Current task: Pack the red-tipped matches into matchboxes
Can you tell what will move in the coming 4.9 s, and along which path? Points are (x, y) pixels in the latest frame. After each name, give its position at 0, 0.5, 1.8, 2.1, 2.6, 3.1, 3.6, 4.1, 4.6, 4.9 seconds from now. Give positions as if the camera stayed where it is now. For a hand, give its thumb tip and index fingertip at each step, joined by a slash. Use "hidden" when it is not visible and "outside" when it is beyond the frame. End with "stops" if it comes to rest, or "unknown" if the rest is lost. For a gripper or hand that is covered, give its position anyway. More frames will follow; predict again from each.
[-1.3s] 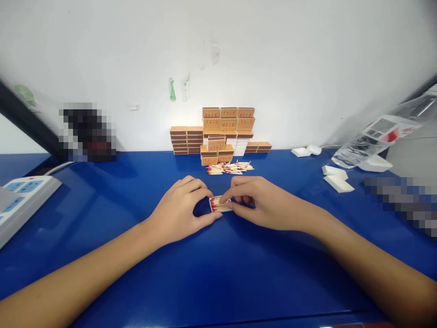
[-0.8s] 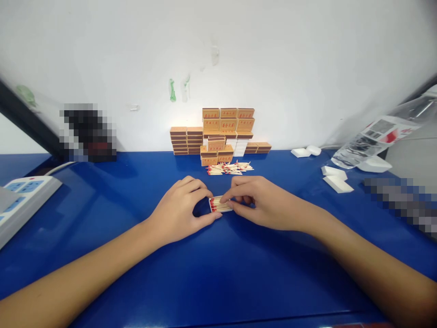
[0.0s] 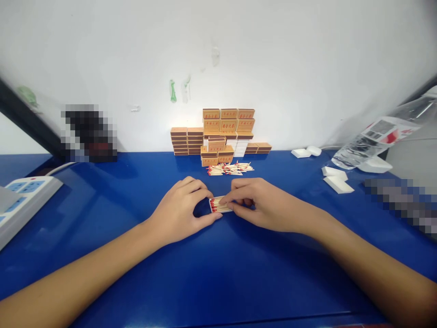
white matchbox tray filled with matches: (221, 205) (222, 204) (221, 205) (222, 204) (218, 200) (221, 201) (226, 190) (234, 183) (234, 180) (236, 179)
orange matchbox sleeve: (265, 145) (265, 145) (265, 145) (265, 145) (270, 137) (221, 183) (210, 177) (214, 181) (215, 179) (216, 178)
left hand: (220, 214)/(215, 202) (221, 215)/(215, 201) (220, 214)/(215, 201) (220, 215)/(216, 200) (219, 210)/(214, 192) (215, 199)/(215, 177) (205, 186)/(203, 171) (207, 189)/(207, 173) (210, 184)/(207, 171) (209, 183)/(208, 171)
right hand: (230, 206)/(221, 210) (231, 206)/(216, 209) (239, 186)/(232, 190) (275, 141)/(274, 145) (267, 137)/(276, 142) (223, 187)/(231, 196) (234, 198)/(233, 188) (241, 191)/(235, 179) (241, 187)/(240, 182) (243, 186)/(244, 183)

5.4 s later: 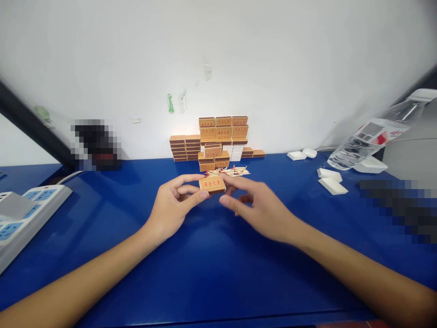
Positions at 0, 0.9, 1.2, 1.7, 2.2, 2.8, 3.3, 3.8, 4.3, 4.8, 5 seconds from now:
orange matchbox sleeve: (212, 185) (173, 131) (171, 159) (189, 164) (192, 161) stops
white matchbox tray: (296, 156) (296, 156) (296, 156) (296, 156) (296, 156) (294, 156) (292, 155) (284, 159) (285, 164) (242, 192) (225, 199)
left hand: (210, 191)/(204, 178) (170, 134)/(167, 126) (170, 156)/(168, 152) (185, 168)/(183, 162) (187, 164)/(183, 161) (199, 178)/(198, 178) (206, 189)/(202, 190) (207, 189)/(204, 191) (208, 191)/(205, 193) (219, 198)/(217, 184) (223, 207)/(220, 185)
right hand: (221, 198)/(215, 177) (227, 199)/(217, 189) (229, 199)/(219, 193) (232, 194)/(225, 194) (241, 180)/(236, 182) (272, 151)/(273, 152) (287, 156)/(297, 154) (278, 163)/(277, 155) (292, 161)/(279, 161) (247, 185)/(241, 186) (237, 191)/(229, 191)

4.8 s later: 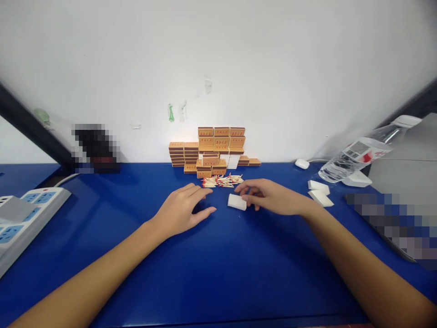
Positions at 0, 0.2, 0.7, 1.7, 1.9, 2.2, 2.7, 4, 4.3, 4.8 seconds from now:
white matchbox tray: (237, 202) (220, 208) (222, 208) (221, 207) (222, 207) (222, 206) (220, 208) stops
small bunch of red-tipped matches: hidden hidden hidden (236, 186) (238, 188) (235, 190) (235, 193) (233, 193) (224, 207) (222, 211)
left hand: (214, 208)/(214, 194) (218, 217)/(216, 195) (219, 220)/(223, 201) (218, 216)/(220, 198) (217, 215)/(221, 198) (216, 213)/(219, 196) (216, 213)/(219, 196) (217, 215)/(220, 196) stops
right hand: (241, 196)/(235, 196) (232, 202)/(224, 201) (242, 184)/(234, 174) (237, 189)/(242, 191) (237, 191)/(242, 193) (233, 191)/(237, 194) (234, 195)/(237, 197) (235, 193)/(236, 197) (228, 206)/(228, 209) (229, 209)/(225, 207)

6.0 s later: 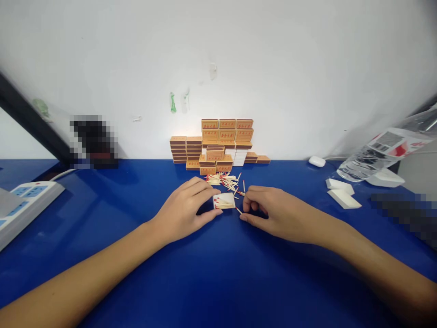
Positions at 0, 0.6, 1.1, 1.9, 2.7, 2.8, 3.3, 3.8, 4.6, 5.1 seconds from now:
white matchbox tray: (224, 201) (227, 205) (227, 210) (227, 212) (226, 211) (226, 211) (226, 212) (226, 211) (226, 208) (226, 207)
red-tipped match: (239, 211) (228, 206) (227, 212) hidden hidden hidden hidden hidden hidden hidden
small bunch of red-tipped matches: hidden hidden hidden hidden hidden hidden hidden (253, 206) (246, 207) (243, 208)
left hand: (221, 211)/(224, 194) (225, 217)/(230, 183) (227, 222)/(231, 193) (222, 222)/(228, 196) (223, 222)/(227, 195) (223, 222)/(227, 195) (223, 220)/(227, 194) (224, 221)/(228, 194) (223, 218)/(227, 193) (223, 217)/(227, 193)
right hand: (245, 216)/(251, 216) (236, 205)/(237, 209) (235, 209)/(231, 213) (235, 197)/(234, 198) (235, 191)/(238, 196) (237, 194)/(239, 198) (236, 195)/(238, 200) (240, 193)/(240, 197) (252, 202)/(259, 206) (247, 206)/(250, 209)

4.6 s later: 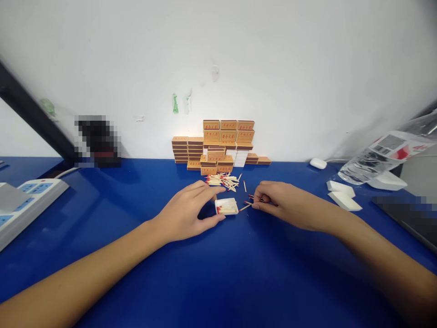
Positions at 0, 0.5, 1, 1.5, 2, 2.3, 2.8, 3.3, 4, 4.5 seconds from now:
white matchbox tray: (227, 207) (227, 206) (226, 206) (227, 207) (229, 212) (229, 213) (228, 214) (231, 215) (231, 215) (226, 215)
small bunch of red-tipped matches: (247, 206) (243, 207) (256, 197) (255, 201) (235, 207) (230, 213) (229, 214) hidden hidden hidden
red-tipped match: (244, 186) (244, 186) (244, 186) (244, 186) (244, 186) (244, 185) (244, 185) (244, 184) (232, 206) (227, 215)
left hand: (224, 216)/(227, 192) (223, 216)/(228, 192) (224, 216)/(228, 191) (223, 216)/(228, 192) (228, 222)/(231, 194) (228, 223)/(231, 196) (227, 224)/(231, 198) (228, 227)/(225, 218) (228, 225)/(224, 216) (229, 226)/(230, 205)
right hand: (252, 201)/(259, 206) (247, 205)/(251, 209) (257, 193)/(265, 198) (255, 198)/(264, 205) (240, 205)/(244, 209) (237, 209)/(236, 211) (237, 206)/(236, 211) (244, 187)/(252, 190) (239, 203)/(243, 209) (230, 217)/(229, 221)

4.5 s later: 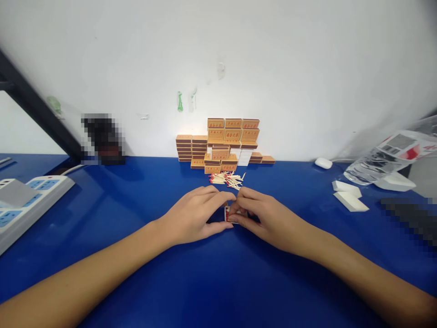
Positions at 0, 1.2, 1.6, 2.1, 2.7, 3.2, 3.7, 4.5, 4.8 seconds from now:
small bunch of red-tipped matches: hidden (237, 189) (242, 193) (244, 200) (233, 209) (234, 206) (233, 206) hidden hidden
left hand: (234, 225)/(234, 204) (227, 218)/(229, 193) (226, 218)/(229, 192) (227, 218)/(230, 193) (230, 221)/(236, 194) (228, 218)/(233, 190) (227, 218)/(233, 190) (231, 223)/(235, 194) (230, 222)/(234, 194)
right hand: (234, 215)/(233, 220) (240, 189)/(244, 194) (246, 196)/(250, 194) (248, 197)/(255, 205) (250, 205)/(244, 206) (245, 195)/(254, 204) (241, 202)/(247, 210) (239, 199)/(241, 205) (244, 184)/(234, 179)

